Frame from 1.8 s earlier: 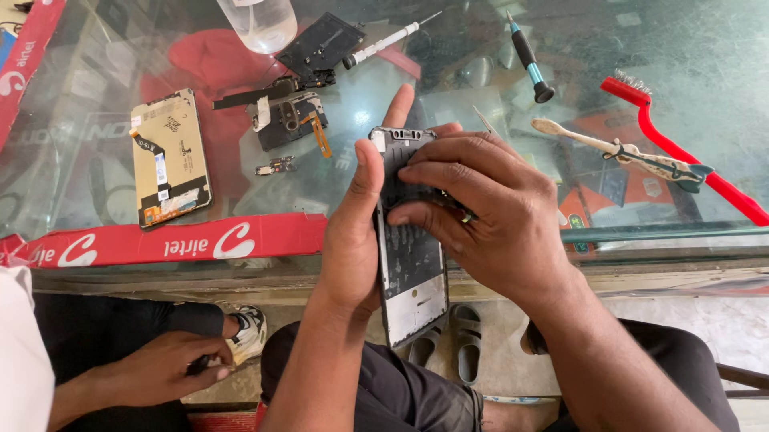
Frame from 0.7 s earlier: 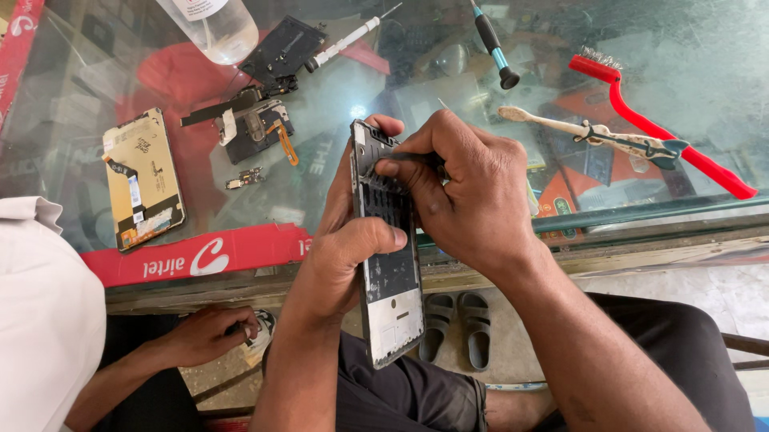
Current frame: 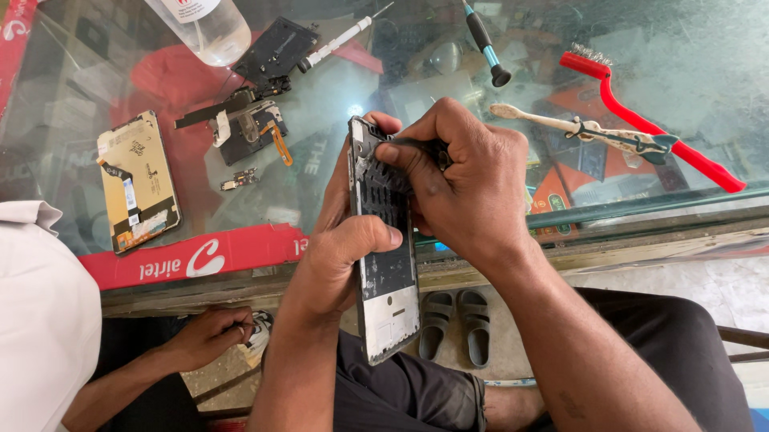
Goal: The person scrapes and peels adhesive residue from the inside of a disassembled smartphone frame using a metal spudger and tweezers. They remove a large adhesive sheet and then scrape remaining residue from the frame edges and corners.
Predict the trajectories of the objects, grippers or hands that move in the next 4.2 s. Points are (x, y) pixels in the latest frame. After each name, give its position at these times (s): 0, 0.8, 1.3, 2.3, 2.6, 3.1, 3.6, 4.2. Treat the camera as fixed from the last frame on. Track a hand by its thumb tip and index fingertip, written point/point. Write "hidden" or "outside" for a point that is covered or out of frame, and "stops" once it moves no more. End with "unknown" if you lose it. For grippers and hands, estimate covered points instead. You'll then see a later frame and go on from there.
smartphone frame: (384, 242) (389, 243) (391, 245) (379, 240) (380, 227) (385, 239) (391, 238) (392, 240)
gray-black adhesive sheet: (418, 150) (428, 144) (430, 147) (390, 161) (380, 156) (403, 159) (411, 157) (407, 170)
left hand: (384, 240)/(393, 120) (391, 242)/(395, 123) (393, 244)/(391, 126) (398, 223)/(357, 105) (386, 180)/(344, 90) (388, 208)/(363, 106) (380, 209)/(363, 117) (381, 224)/(352, 121)
right hand: (383, 145)/(410, 143) (391, 136)/(419, 143) (395, 132)/(420, 143) (395, 141)/(382, 110) (403, 151)/(374, 121) (367, 162)/(386, 148) (368, 146)/(389, 144) (383, 130)/(396, 139)

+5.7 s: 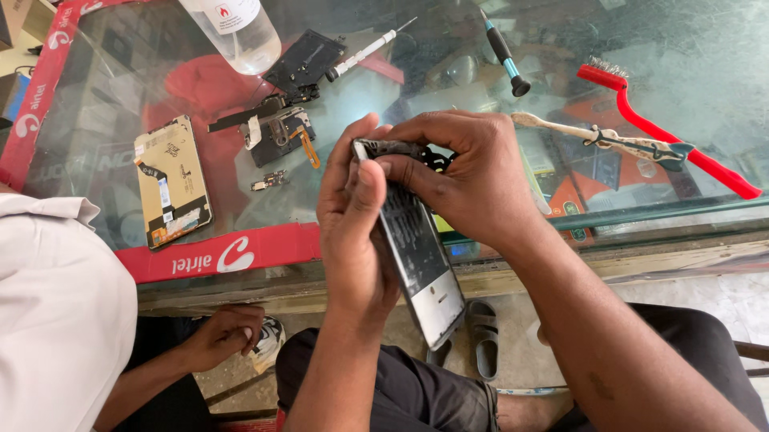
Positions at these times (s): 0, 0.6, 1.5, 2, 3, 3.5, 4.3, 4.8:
smartphone frame: (411, 242) (426, 240) (425, 244) (426, 241) (409, 218) (432, 209) (400, 207) (384, 181)
gray-black adhesive sheet: (406, 152) (398, 146) (455, 156) (438, 176) (419, 137) (446, 112) (395, 93) (381, 75)
left hand: (372, 168)/(371, 122) (410, 172)/(413, 131) (392, 213)/(385, 141) (392, 213)/(389, 139) (418, 192)/(418, 174) (443, 188)/(445, 176) (402, 177)/(390, 152) (386, 147)/(329, 100)
right hand: (377, 161)/(385, 138) (420, 155)/(409, 135) (415, 145)/(415, 145) (443, 133)/(434, 133) (422, 159)/(432, 136) (454, 122)/(470, 105) (504, 107)/(504, 99) (445, 103)/(431, 107)

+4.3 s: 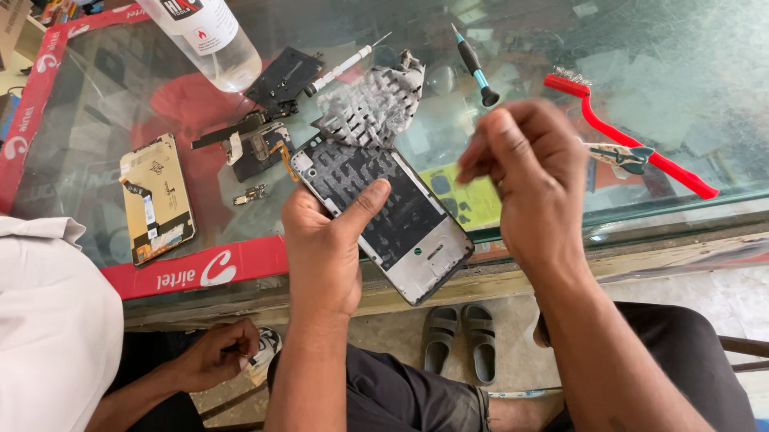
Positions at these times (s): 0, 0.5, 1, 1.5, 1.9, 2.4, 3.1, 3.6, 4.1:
smartphone frame: (382, 216) (367, 190) (374, 201) (402, 217) (403, 219) (408, 223) (409, 216) stops
gray-black adhesive sheet: (373, 106) (360, 88) (358, 93) (415, 106) (408, 104) (406, 91) (403, 138) (380, 180) (383, 163)
left hand: (383, 186)/(371, 162) (367, 157)/(311, 114) (369, 166)/(306, 125) (409, 154)/(367, 107) (411, 140)/(385, 120) (399, 118)/(377, 117) (411, 149)/(395, 120) (391, 174)/(397, 129) (392, 169)/(399, 123)
right hand: (476, 116)/(477, 109) (422, 113)/(411, 117) (455, 114)/(447, 97) (400, 184)/(418, 182) (393, 177)/(422, 190) (406, 177)/(408, 174) (401, 165)/(408, 162) (409, 163)/(407, 156) (410, 170)/(407, 166)

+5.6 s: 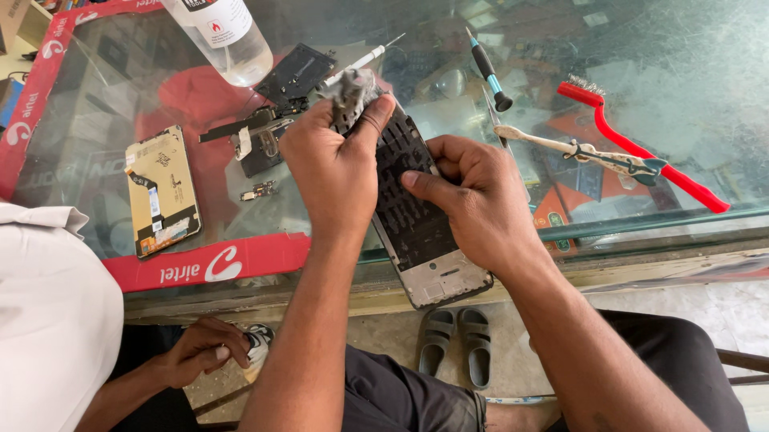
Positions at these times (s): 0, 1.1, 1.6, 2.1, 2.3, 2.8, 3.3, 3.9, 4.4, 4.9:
smartphone frame: (418, 206) (421, 225) (418, 213) (421, 216) (424, 216) (420, 221) (419, 199) (404, 198) stops
gray-black adhesive sheet: (352, 96) (404, 141) (375, 124) (398, 135) (390, 129) (306, 110) (276, 245) (391, 233) (481, 297) (481, 335)
left hand: (384, 95)/(367, 127) (403, 150)/(396, 116) (396, 145)/(391, 123) (374, 148)/(380, 121) (369, 150)/(371, 122) (334, 96)/(344, 94) (333, 224)/(314, 209) (421, 256)/(379, 217) (456, 338)/(439, 290) (448, 337)/(433, 317)
right hand: (408, 179)/(410, 173) (416, 181)/(416, 171) (404, 180)/(412, 173) (406, 179)/(405, 169) (402, 178)/(402, 170) (405, 182)/(403, 176) (424, 164)/(438, 126) (431, 191)/(443, 152) (483, 287)/(516, 267) (501, 333)/(504, 331)

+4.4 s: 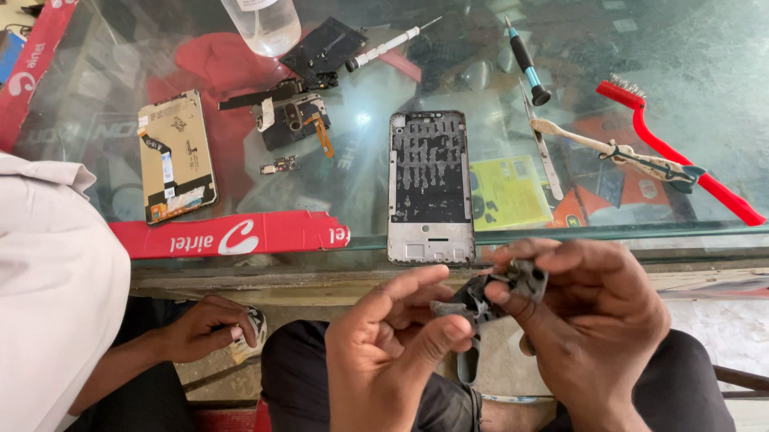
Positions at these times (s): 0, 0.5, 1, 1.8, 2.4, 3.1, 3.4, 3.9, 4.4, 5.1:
smartphone frame: (430, 186) (430, 186) (430, 186) (430, 186) (430, 186) (430, 186) (435, 186) (460, 183) (461, 182) (469, 189)
gray-black adhesive sheet: (495, 294) (490, 332) (474, 327) hidden hidden hidden hidden hidden hidden hidden
left hand: (467, 333)/(451, 284) (457, 332)/(445, 310) (457, 326)/(444, 309) (468, 354)/(454, 341) (346, 252)/(324, 210) (404, 108)/(397, 107) (449, 119)/(460, 90) (463, 168)/(471, 112) (463, 148)/(484, 114) (448, 113)/(490, 106)
right hand: (497, 284)/(534, 266) (508, 332)/(513, 330) (472, 359)/(494, 297) (709, 337)/(651, 376) (602, 409)/(610, 398) (504, 369)/(513, 340) (465, 290)/(447, 256) (523, 263)/(511, 248) (514, 273)/(506, 258) (582, 310)/(599, 253)

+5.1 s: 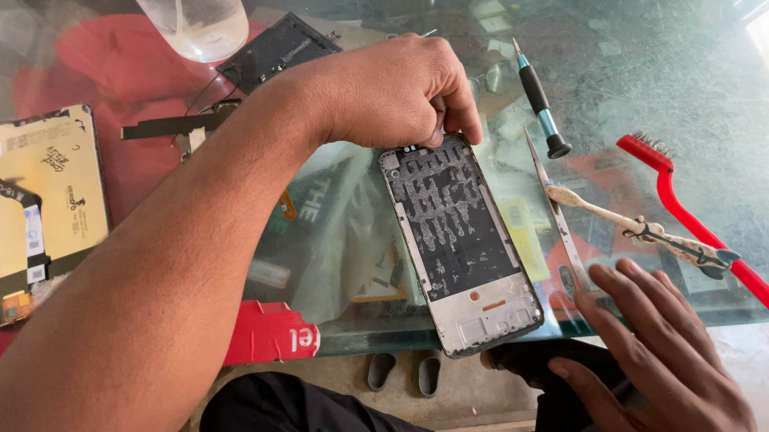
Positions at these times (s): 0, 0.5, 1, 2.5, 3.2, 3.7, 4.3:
smartphone frame: (459, 240) (464, 239) (466, 240) (473, 187) (489, 186) (484, 169) (498, 166)
metal tweezers: (558, 216) (603, 278) (724, 393) (599, 71) (600, 68) (585, 78) (589, 75)
left hand: (430, 138)/(478, 134) (429, 129)/(468, 120) (442, 128)/(466, 120) (424, 158)/(513, 72) (417, 155)/(525, 65) (435, 58)/(435, 64) (428, 60)/(451, 59)
right hand: (567, 362)/(588, 304) (678, 340)/(689, 335) outside (534, 146)/(547, 135) (551, 132)/(564, 121) (541, 107)/(556, 104) (552, 100)/(558, 102)

